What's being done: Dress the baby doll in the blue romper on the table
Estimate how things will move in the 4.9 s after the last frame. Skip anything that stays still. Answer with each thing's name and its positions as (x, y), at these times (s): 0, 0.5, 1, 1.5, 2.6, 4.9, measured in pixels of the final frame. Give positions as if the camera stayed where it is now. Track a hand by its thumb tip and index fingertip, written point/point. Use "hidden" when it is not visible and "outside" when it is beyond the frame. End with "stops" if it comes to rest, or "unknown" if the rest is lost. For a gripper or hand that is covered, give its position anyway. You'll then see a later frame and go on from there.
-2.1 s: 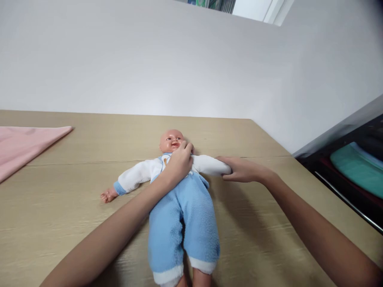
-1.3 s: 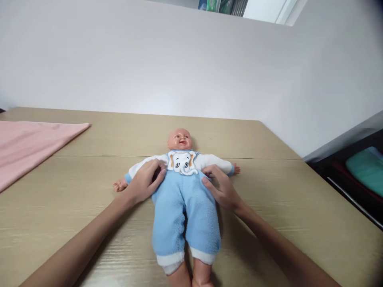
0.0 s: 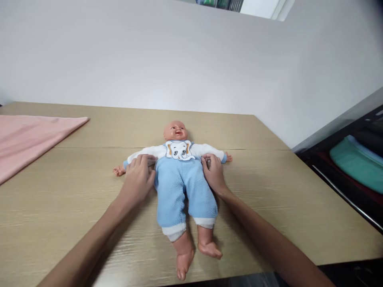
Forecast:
baby doll: (180, 163) (180, 162) (179, 162) (179, 161) (181, 156) hidden
blue romper: (184, 183) (183, 184) (183, 184) (182, 183) (177, 188) hidden
right hand: (203, 159)/(203, 160) (203, 157)/(202, 163) (201, 159)/(201, 164) (203, 160)/(203, 159) (198, 167)/(194, 163) (178, 157)/(180, 159)

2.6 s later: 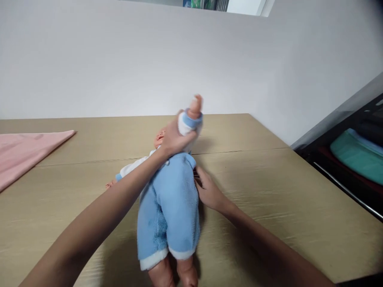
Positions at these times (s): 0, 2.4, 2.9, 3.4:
baby doll: (172, 165) hidden hidden (136, 159)
blue romper: (169, 202) hidden hidden (116, 201)
right hand: (190, 177)/(186, 173) (168, 167)/(171, 168) (166, 170)/(169, 170) (167, 165)/(170, 161)

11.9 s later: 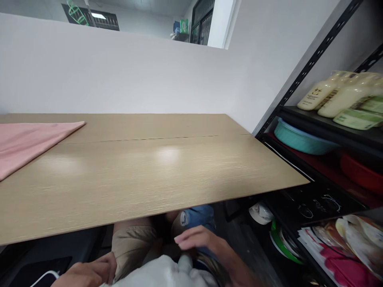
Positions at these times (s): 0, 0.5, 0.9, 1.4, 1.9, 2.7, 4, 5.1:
baby doll: hidden (172, 260) (160, 240) (161, 207) (161, 178) (163, 153) (163, 153) (160, 144)
right hand: (201, 273)/(174, 252) (171, 282)/(167, 239) (173, 211)/(179, 189) (173, 170)/(173, 167) (178, 146)/(175, 148) (183, 151)/(184, 140) (188, 145)/(189, 142) (227, 218)/(231, 201)

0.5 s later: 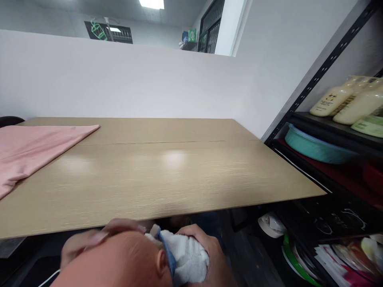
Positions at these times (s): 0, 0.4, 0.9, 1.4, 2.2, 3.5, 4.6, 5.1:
baby doll: (177, 267) (166, 244) (167, 212) (168, 183) (170, 158) (169, 158) (167, 148) (167, 148)
right hand: outside/(173, 243) (180, 215)/(186, 193) (180, 174)/(179, 171) (185, 150)/(182, 152) (189, 156)/(191, 145) (195, 150)/(196, 147) (235, 227)/(238, 210) (222, 221)/(218, 224)

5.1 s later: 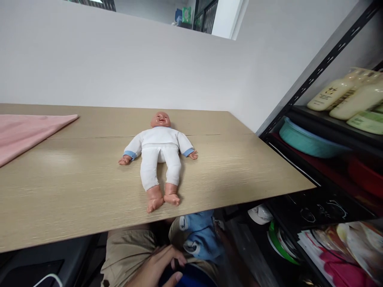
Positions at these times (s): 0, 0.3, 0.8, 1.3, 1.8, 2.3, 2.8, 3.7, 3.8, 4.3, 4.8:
blue romper: (199, 235) (198, 240) (172, 261) (188, 217) (158, 237) (155, 240) (152, 217) (159, 210) (158, 209) (160, 185) (159, 181)
left hand: (180, 273)/(185, 267) (181, 284)/(189, 261) (167, 224)/(171, 219) (168, 245)/(173, 193) (147, 227)/(155, 209) (132, 258)/(160, 237) (134, 214)/(141, 228) (143, 192)/(145, 185) (140, 189)/(141, 180) (142, 182)/(146, 177) (134, 166)/(138, 164)
right hand: (217, 217)/(212, 219) (210, 243)/(213, 241) (194, 257)/(204, 237) (191, 185)/(191, 190) (180, 215)/(171, 204) (166, 241)/(152, 214) (164, 234)/(142, 215) (162, 199)/(154, 187) (162, 196)/(155, 182) (160, 183)/(160, 176) (174, 178)/(168, 164)

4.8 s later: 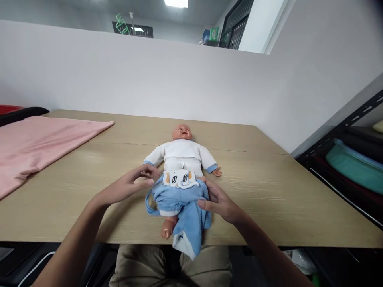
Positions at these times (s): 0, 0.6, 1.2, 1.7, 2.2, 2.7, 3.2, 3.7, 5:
blue romper: (181, 203) (196, 203) (194, 207) (193, 200) (197, 203) (208, 216) (206, 220) (197, 207) (190, 184)
left hand: (157, 181)/(160, 178) (189, 194)/(194, 184) (195, 199)/(203, 196) (196, 191)/(204, 191) (201, 204)/(200, 204) (200, 212)/(201, 198) (200, 214)/(207, 197) (195, 201)/(201, 184) (197, 188)/(201, 187)
right hand: (197, 202)/(190, 183) (208, 191)/(209, 187) (203, 224)/(197, 203) (209, 211)/(198, 203) (204, 211)/(203, 207) (219, 220)/(223, 213) (222, 232)/(225, 217) (211, 218)/(213, 208) unknown

